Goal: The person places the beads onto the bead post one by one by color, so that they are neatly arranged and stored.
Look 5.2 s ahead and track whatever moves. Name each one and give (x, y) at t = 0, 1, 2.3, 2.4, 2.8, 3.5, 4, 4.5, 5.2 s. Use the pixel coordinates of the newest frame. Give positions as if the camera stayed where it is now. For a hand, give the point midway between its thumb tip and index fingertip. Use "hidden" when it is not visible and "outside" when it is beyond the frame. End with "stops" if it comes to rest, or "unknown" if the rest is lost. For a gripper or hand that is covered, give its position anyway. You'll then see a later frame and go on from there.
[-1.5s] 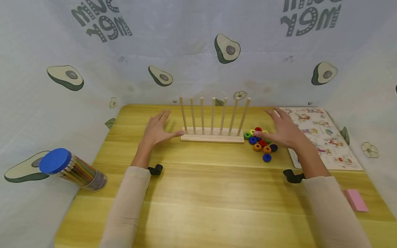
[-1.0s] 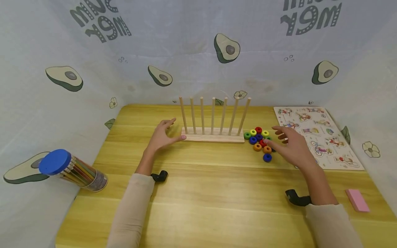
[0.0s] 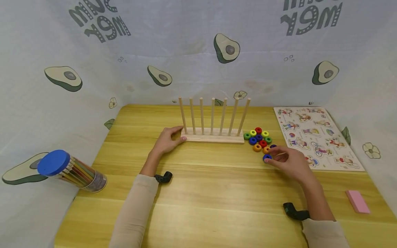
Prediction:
blue wooden bead: (267, 158) (269, 150) (205, 100) (200, 99) (188, 95) (180, 96) (186, 131) stops
right hand: (275, 157) (277, 152) (212, 101) (207, 100) (194, 95) (184, 96) (188, 100) (219, 101) (265, 119)

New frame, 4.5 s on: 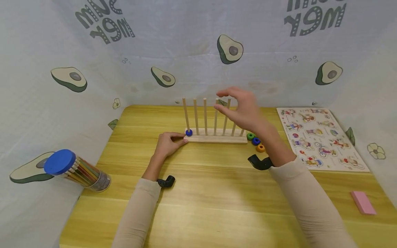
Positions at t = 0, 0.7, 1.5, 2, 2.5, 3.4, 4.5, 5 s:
blue wooden bead: (256, 141) (256, 141) (256, 141) (256, 141) (257, 141) (266, 118) (206, 95) (189, 93)
right hand: (223, 101) (269, 120) (265, 139) (264, 141) (265, 142) (273, 119) (212, 96) (194, 93)

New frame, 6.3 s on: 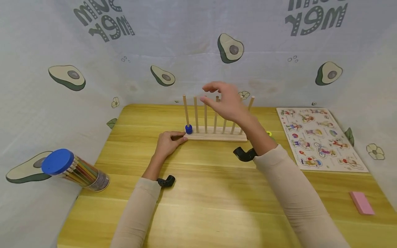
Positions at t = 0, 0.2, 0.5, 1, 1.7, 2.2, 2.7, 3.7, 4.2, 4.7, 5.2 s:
dark purple wooden bead: (278, 148) (278, 148) (278, 148) (278, 148) (278, 148) (278, 148) (277, 148) (257, 106) (222, 95) (199, 94) (195, 95)
right hand: (209, 94) (226, 95) (251, 97) (276, 117) (287, 142) (287, 148) (285, 149) (265, 107) (230, 96) (207, 94) (201, 95)

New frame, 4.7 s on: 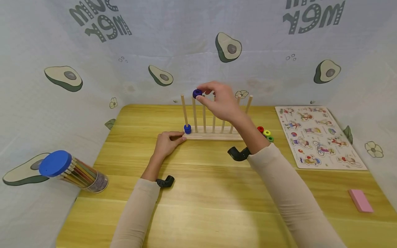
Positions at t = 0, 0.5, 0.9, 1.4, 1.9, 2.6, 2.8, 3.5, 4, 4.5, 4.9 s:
dark purple wooden bead: (197, 94) (194, 95) (196, 131) stops
dark purple wooden bead: (262, 137) (262, 137) (262, 137) (262, 137) (262, 137) (262, 137) (262, 137) (261, 136) (261, 136) (265, 124) (265, 102)
right hand: (205, 93) (199, 95) (201, 96) (227, 95) (269, 104) (273, 127) (272, 130) (269, 137) (269, 137) (273, 123) (272, 102)

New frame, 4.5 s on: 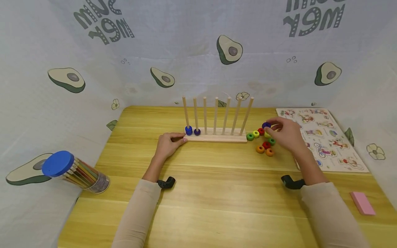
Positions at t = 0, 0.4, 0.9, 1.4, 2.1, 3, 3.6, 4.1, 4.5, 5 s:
dark purple wooden bead: (266, 125) (265, 104) (237, 93) (202, 95) (195, 96) (197, 129) stops
right hand: (274, 125) (273, 104) (245, 93) (209, 95) (200, 96) (237, 96) (274, 111) (277, 126) (277, 130) (275, 134)

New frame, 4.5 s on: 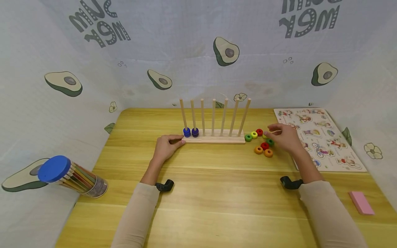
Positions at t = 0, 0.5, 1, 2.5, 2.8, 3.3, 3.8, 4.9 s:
yellow wooden bead: (265, 135) (266, 135) (269, 129) (222, 94) (210, 96) (202, 96) (204, 134) (204, 134)
right hand: (274, 130) (273, 134) (276, 129) (228, 95) (217, 97) (208, 97) (209, 97) (268, 113)

